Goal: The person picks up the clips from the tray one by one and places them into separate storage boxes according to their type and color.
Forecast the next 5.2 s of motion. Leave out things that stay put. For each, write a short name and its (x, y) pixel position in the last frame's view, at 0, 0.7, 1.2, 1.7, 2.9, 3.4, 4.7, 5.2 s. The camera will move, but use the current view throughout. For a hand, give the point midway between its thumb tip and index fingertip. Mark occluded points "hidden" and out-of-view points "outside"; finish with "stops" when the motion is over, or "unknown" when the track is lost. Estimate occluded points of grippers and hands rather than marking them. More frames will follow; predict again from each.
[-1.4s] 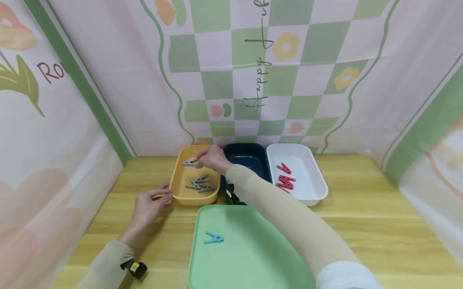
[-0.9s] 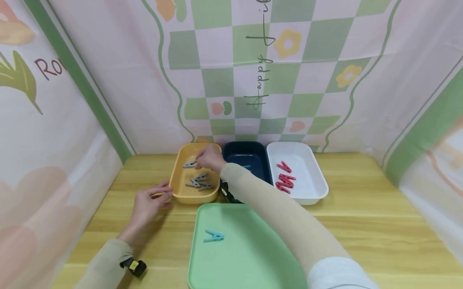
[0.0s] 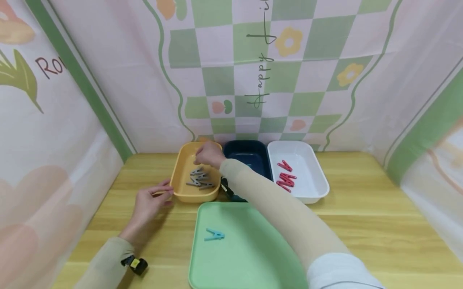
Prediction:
right hand: (205, 160) (218, 172) (230, 188) (253, 202) (267, 223) (262, 227) (232, 231) (232, 238)

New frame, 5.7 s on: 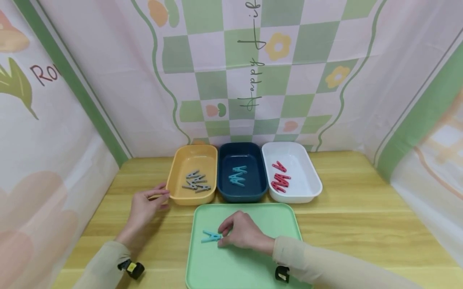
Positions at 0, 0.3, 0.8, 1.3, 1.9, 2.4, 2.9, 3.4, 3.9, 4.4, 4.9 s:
light blue clothespin: (213, 237) (212, 237) (212, 238) (212, 237) (224, 222) (231, 204) (234, 189) (235, 182) stops
right hand: (227, 240) (228, 240) (227, 240) (228, 238) (239, 223) (248, 206) (252, 192) (253, 184) (251, 179) stops

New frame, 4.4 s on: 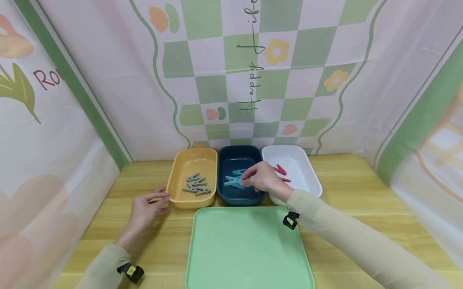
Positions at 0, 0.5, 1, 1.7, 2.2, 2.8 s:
light blue clothespin: (234, 181) (234, 182) (233, 183) (237, 194) stops
right hand: (250, 181) (249, 184) (249, 184) (250, 184) (254, 191) (267, 217)

